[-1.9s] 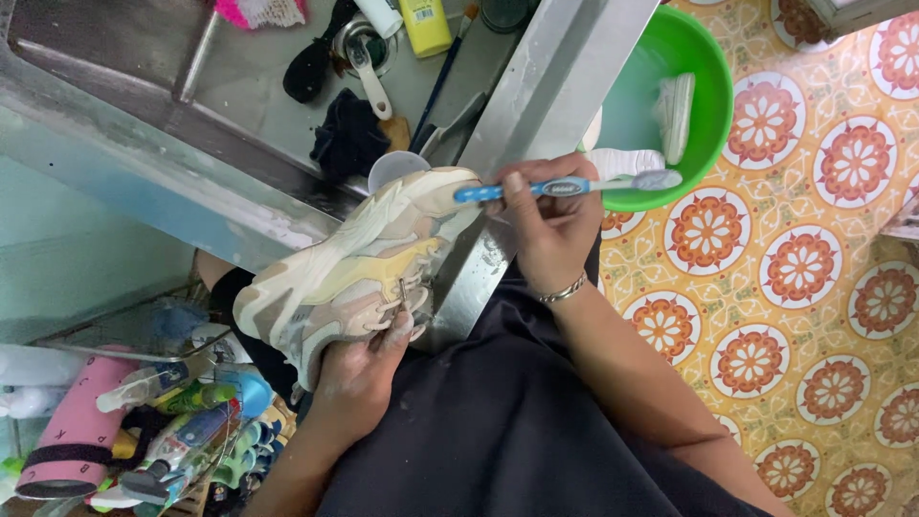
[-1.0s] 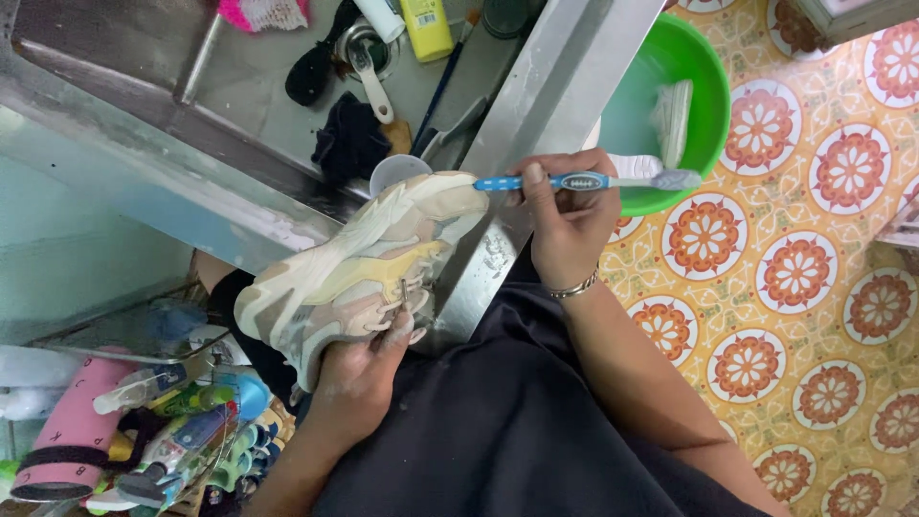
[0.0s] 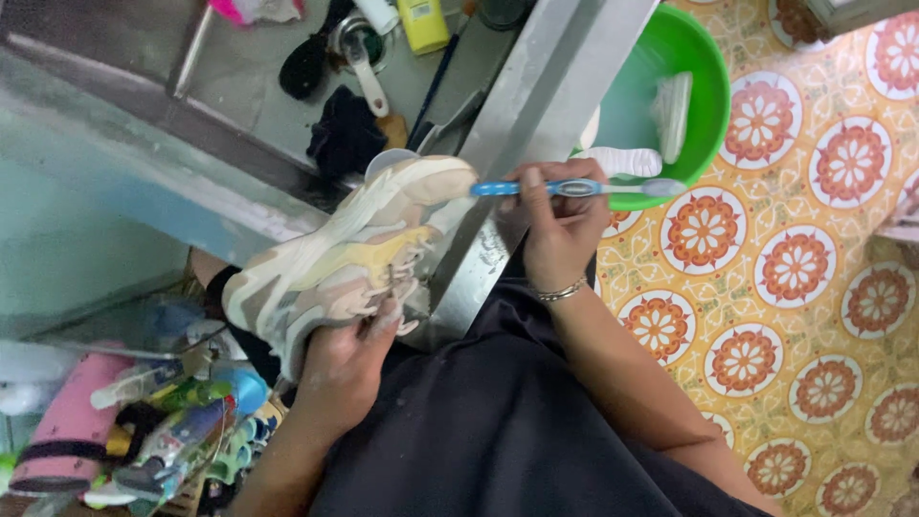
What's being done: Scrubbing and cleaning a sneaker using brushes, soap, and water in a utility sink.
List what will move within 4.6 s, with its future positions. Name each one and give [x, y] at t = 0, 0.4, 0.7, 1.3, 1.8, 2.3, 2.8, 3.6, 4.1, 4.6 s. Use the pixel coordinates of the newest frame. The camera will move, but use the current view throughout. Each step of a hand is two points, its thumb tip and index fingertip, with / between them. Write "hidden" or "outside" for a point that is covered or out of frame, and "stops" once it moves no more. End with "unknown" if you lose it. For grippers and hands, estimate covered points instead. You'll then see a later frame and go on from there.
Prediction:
blue and white toothbrush: [577, 188] [505, 246] [466, 260] [461, 274] [461, 275] [453, 280] [452, 282] [452, 270] [455, 265] [463, 255]
left hand: [392, 311]/[399, 287] [397, 312]/[405, 273] [396, 306]/[403, 273] [410, 306]/[419, 281] [407, 313]/[417, 286] [408, 310]/[417, 282] [408, 313]/[418, 287] [408, 310]/[418, 286] [408, 311]/[417, 283] [409, 307]/[412, 280]
right hand: [535, 174]/[555, 175] [444, 254]/[483, 236] [396, 283]/[425, 268] [396, 289]/[426, 278] [395, 291]/[429, 279] [389, 296]/[421, 284] [389, 299]/[421, 287] [388, 291]/[420, 276] [388, 290]/[427, 279] [396, 281]/[433, 272]

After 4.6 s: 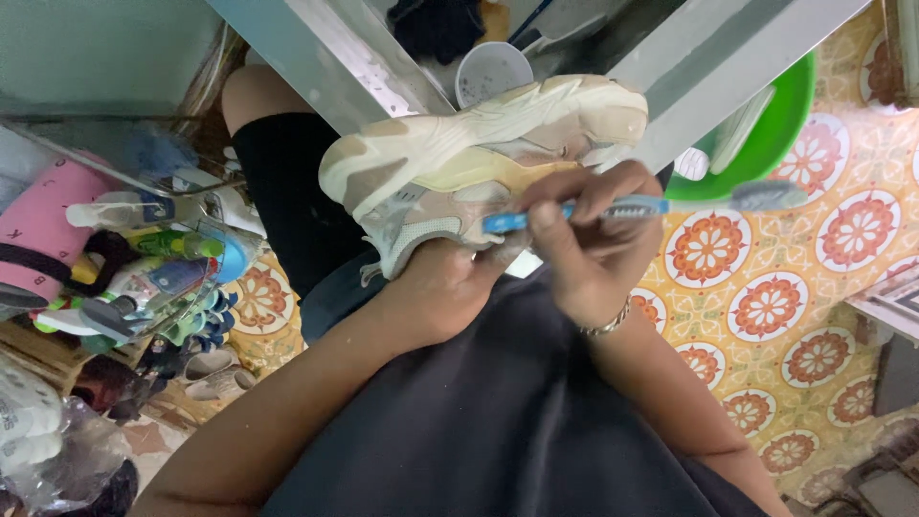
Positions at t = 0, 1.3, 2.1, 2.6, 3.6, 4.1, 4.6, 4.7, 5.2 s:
blue and white toothbrush: [635, 208] [632, 196] [638, 191] [633, 191] [676, 195] [632, 173] [642, 176] [651, 171] [644, 176]
right hand: [536, 210]/[584, 215] [530, 207]/[578, 209] [538, 199]/[585, 201] [528, 202]/[580, 198] [600, 186]/[632, 179] [538, 215]/[565, 196] [542, 219]/[568, 199] [540, 219]/[566, 199] [533, 215]/[559, 200]

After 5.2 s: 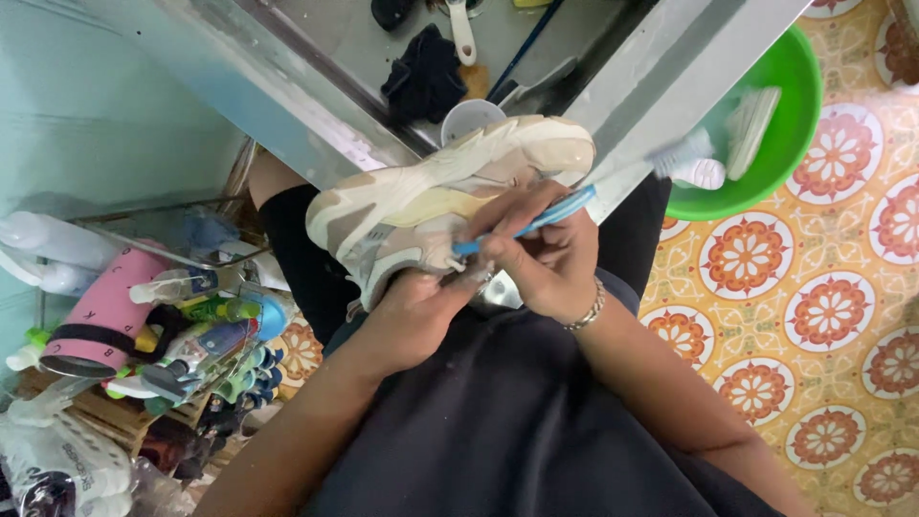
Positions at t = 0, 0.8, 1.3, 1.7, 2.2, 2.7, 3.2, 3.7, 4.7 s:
beige and yellow sneaker: [442, 204] [448, 197] [449, 195] [450, 201] [452, 201] [449, 191] [480, 186] [497, 185] [505, 186]
blue and white toothbrush: [574, 203] [577, 206] [582, 198] [581, 198] [580, 247] [692, 209] [607, 226] stops
left hand: [482, 276]/[494, 239] [363, 247]/[470, 203] [380, 247]/[471, 200] [371, 246]/[465, 198] [373, 247]/[484, 205] [340, 241]/[440, 193] [417, 219]/[452, 202] [448, 219]/[476, 198] [462, 237]/[490, 206]
right hand: [483, 250]/[504, 233] [490, 245]/[511, 229] [494, 241]/[513, 222] [500, 238]/[519, 225] [491, 262]/[514, 251] [615, 185]/[627, 202] [524, 239]/[551, 228] [514, 237]/[539, 230] [512, 245]/[538, 235]

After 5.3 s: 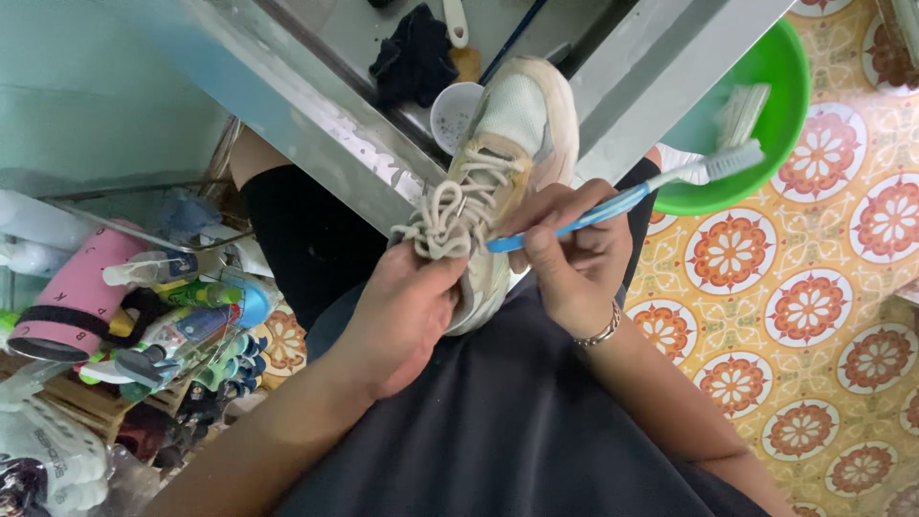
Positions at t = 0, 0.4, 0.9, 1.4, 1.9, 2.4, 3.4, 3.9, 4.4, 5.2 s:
beige and yellow sneaker: [498, 184] [497, 174] [501, 177] [500, 180] [501, 181] [501, 182] [501, 176] [499, 179] [499, 177] [378, 153]
blue and white toothbrush: [617, 204] [626, 200] [628, 200] [623, 198] [624, 198] [621, 202] [604, 223] [599, 223] [597, 219] outside
left hand: [460, 250]/[480, 216] [464, 243]/[476, 228] [468, 241]/[480, 226] [467, 231]/[482, 215] [463, 235]/[479, 219] [462, 235]/[477, 219] [463, 234]/[473, 224] [465, 237]/[474, 226] [463, 238]/[470, 226] [368, 195]/[372, 161]
right hand: [530, 231]/[553, 221] [528, 238]/[551, 223] [516, 243]/[547, 234] [517, 247]/[551, 233] [522, 247]/[552, 237] [516, 254]/[549, 242] [502, 266]/[534, 252] [502, 270]/[534, 254] [501, 267]/[529, 251] outside

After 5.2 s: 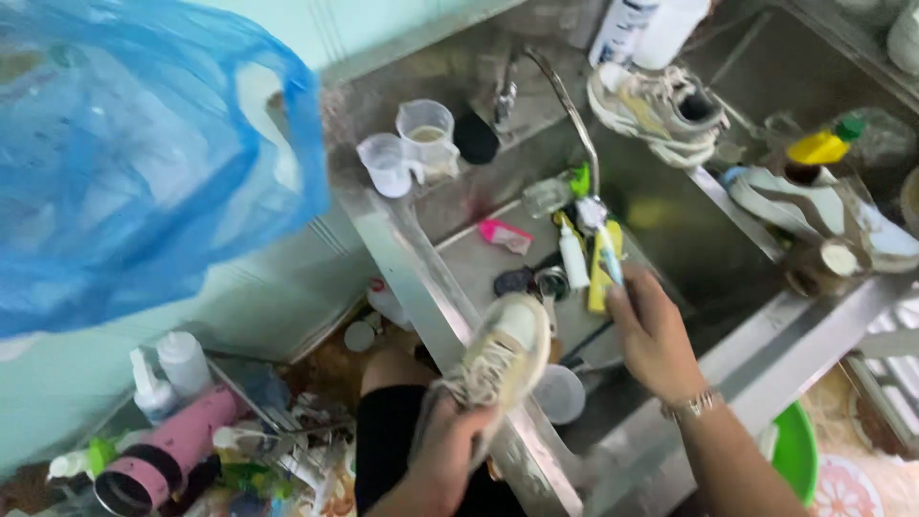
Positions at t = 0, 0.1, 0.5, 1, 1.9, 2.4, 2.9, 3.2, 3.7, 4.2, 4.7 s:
blue and white toothbrush: [610, 260] [545, 191] [509, 153] [473, 114] [565, 346] [555, 352] [551, 352] [551, 352] [554, 364] [561, 360] [551, 367]
left hand: [479, 406]/[481, 379] [486, 402]/[505, 386] [474, 370]/[510, 369] [477, 374]/[509, 374] [469, 362]/[490, 357] [470, 364]/[493, 359] [467, 364]/[492, 359] [467, 365]/[493, 361] [468, 366]/[493, 361] [467, 364]/[492, 363] [466, 361]/[490, 354]
right hand: [611, 290]/[614, 267] [553, 223]/[563, 201] [444, 115]/[449, 116] [485, 117]/[490, 109] [576, 363]/[580, 352] [569, 367]/[577, 363] [567, 366]/[572, 357] [566, 365]/[569, 356] [569, 379]/[575, 373] [575, 377]/[581, 373] [567, 382]/[573, 381]

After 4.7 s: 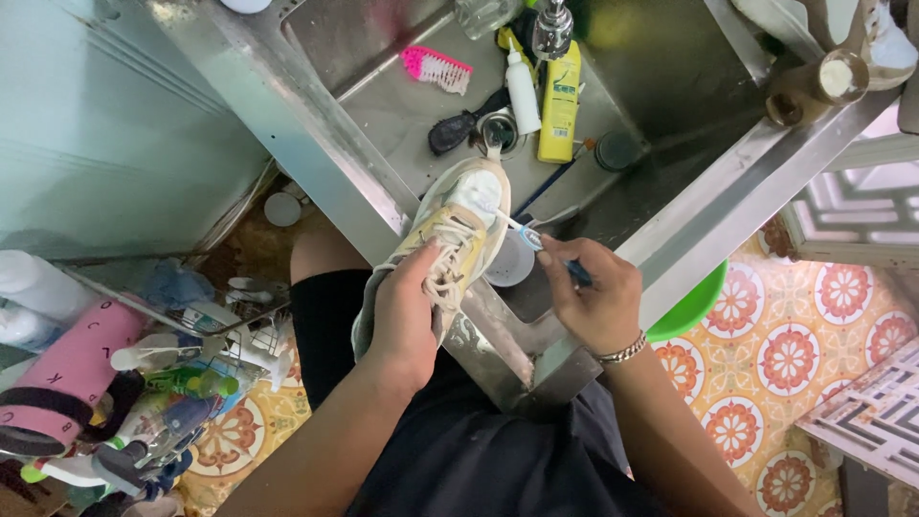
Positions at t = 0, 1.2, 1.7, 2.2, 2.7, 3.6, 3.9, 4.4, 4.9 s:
beige and yellow sneaker: [442, 250] [449, 247] [446, 246] [452, 243] [468, 257] [478, 257] [481, 257] [486, 259] [487, 251]
blue and white toothbrush: [528, 238] [531, 242] [531, 245] [642, 225] [640, 287] [621, 287] [613, 290] [606, 292] [601, 291]
left hand: [428, 242]/[455, 229] [434, 235]/[459, 227] [434, 235]/[460, 228] [433, 232]/[454, 225] [460, 238]/[478, 235] [468, 230]/[481, 231] [475, 229]/[491, 235] [479, 220]/[498, 232] [476, 216]/[493, 222]
right hand: [547, 254]/[554, 252] [544, 257]/[552, 260] [544, 261]/[551, 262] [635, 250]/[624, 242] [602, 275]/[610, 272] [566, 277]/[580, 279] [561, 285]/[573, 287] stops

